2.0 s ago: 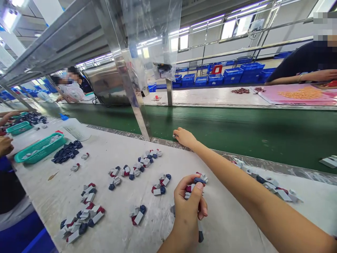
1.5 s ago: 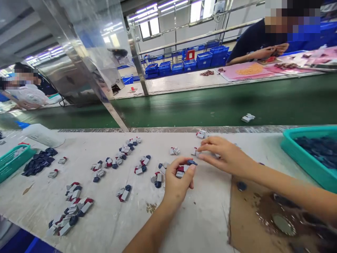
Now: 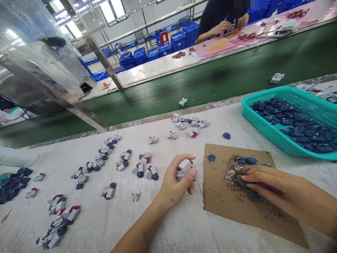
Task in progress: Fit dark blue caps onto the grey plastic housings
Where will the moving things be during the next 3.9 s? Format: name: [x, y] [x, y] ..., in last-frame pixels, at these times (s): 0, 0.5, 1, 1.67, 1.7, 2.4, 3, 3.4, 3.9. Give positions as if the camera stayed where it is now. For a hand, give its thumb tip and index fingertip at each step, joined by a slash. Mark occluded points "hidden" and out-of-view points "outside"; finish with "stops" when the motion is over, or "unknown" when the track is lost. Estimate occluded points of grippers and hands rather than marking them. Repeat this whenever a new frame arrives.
grey and red housing with blue cap: [181, 174] [177, 168] [178, 171] [180, 175] [180, 175] [160, 170] [122, 166] [127, 163] hidden
grey plastic housing: [185, 166] [186, 161] [189, 165] [195, 171] [195, 171] [174, 160] [179, 178] stops
dark blue cap: [243, 180] [246, 181] [234, 164] [211, 170] [211, 171] [183, 159] [179, 171] stops
left hand: [200, 166]/[194, 163] [194, 159]/[184, 162] [195, 164]/[198, 156] [209, 176]/[194, 162] [209, 176]/[195, 165] [177, 163]/[176, 154] [121, 165]/[123, 155] [135, 159]/[132, 157] [167, 150]/[159, 139]
right hand: [251, 182]/[239, 182] [252, 183]/[242, 189] [234, 161]/[231, 160] [208, 173]/[213, 177] [207, 174]/[213, 178] [177, 160]/[189, 161] [122, 124]/[123, 120] [148, 137]/[144, 135] [177, 148]/[172, 141]

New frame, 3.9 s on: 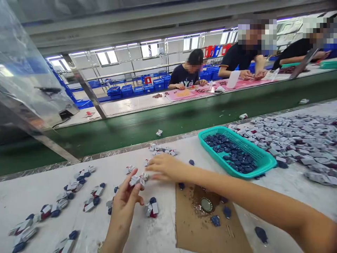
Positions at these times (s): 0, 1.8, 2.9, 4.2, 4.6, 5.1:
grey plastic housing: [137, 181] [157, 202] [162, 216] hidden hidden hidden
dark blue cap: hidden [202, 203] [173, 208] hidden hidden hidden
grey plastic housing: hidden [126, 145] [126, 145] hidden [134, 151] [126, 149]
left hand: [139, 180]/[134, 169] [166, 204]/[160, 199] [168, 220]/[162, 209] unknown
right hand: [151, 177]/[148, 170] [201, 203]/[202, 206] [181, 206]/[185, 221] [216, 145]/[215, 146] [206, 149]/[204, 144] [209, 151]/[206, 145]

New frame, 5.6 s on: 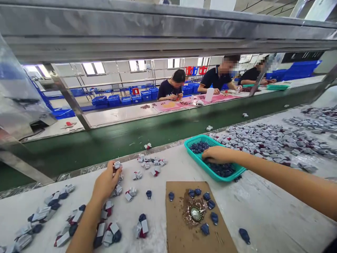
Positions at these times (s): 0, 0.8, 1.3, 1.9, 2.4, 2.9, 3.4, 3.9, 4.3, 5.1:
grey plastic housing: [117, 166] [119, 168] [131, 150] [129, 160] [132, 179] [149, 212] [161, 223] [152, 219] [153, 212] [155, 212]
dark blue cap: hidden hidden hidden [211, 192] [202, 206] [195, 209] [189, 212] [178, 207] [175, 213] [166, 215]
left hand: [120, 165]/[118, 165] [124, 169]/[122, 167] [135, 149]/[133, 146] [135, 161]/[134, 158] [140, 178]/[135, 174] [159, 214]/[153, 202] outside/[163, 233] [162, 223]/[157, 220] [159, 217]/[151, 204] [161, 221]/[153, 201]

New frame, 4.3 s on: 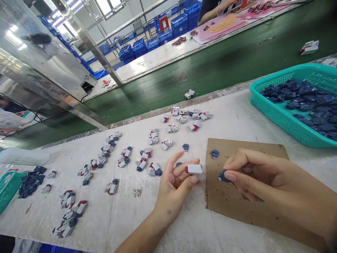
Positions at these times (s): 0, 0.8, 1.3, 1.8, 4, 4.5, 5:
grey plastic housing: [194, 169] [197, 174] [199, 177] [158, 210] hidden hidden hidden
dark blue cap: [224, 176] [212, 176] [209, 179] hidden hidden hidden hidden
grey plastic housing: hidden hidden hidden hidden [175, 179] [194, 188] [208, 210]
dark blue cap: hidden hidden hidden hidden [307, 112] [251, 175] [250, 178]
left hand: [200, 174]/[188, 159] [204, 180]/[192, 158] [212, 183]/[202, 177] [173, 210]/[167, 200] [175, 175]/[171, 173] [188, 192]/[195, 185] [228, 218]/[206, 198]
right hand: [222, 174]/[228, 181] [210, 173]/[217, 184] [206, 173]/[211, 187] [163, 203]/[170, 215] [293, 110]/[298, 117] [246, 173]/[251, 179] [246, 174]/[247, 180]

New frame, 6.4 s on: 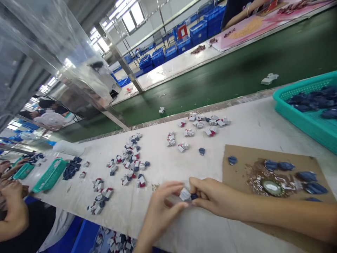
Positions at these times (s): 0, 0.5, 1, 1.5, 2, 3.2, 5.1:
grey plastic housing: [185, 195] [171, 179] stops
dark blue cap: [194, 197] [177, 177] stops
grey plastic housing: [162, 110] [158, 107] [224, 161] [242, 184] [230, 195] [229, 205] hidden
dark blue cap: hidden hidden hidden [304, 153] [270, 184] [240, 205] hidden
left hand: [187, 195]/[183, 185] [161, 106]/[158, 105] [203, 155]/[199, 162] [238, 182]/[230, 177] [243, 200]/[230, 198] [250, 213]/[233, 211] [159, 109]/[155, 112]
right hand: [196, 202]/[199, 200] [261, 165]/[247, 154] [296, 116]/[287, 118] [313, 153]/[290, 151] [268, 185]/[291, 193] [230, 203]/[253, 216] outside

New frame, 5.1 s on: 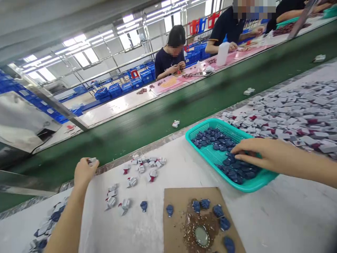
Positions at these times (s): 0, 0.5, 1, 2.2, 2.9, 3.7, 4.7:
grey plastic housing: [92, 162] [129, 233] outside outside outside outside [131, 250]
dark blue cap: hidden hidden [221, 179] outside outside hidden [139, 252]
left hand: [100, 158]/[95, 162] [122, 223]/[132, 222] outside outside outside outside [92, 190]/[72, 180]

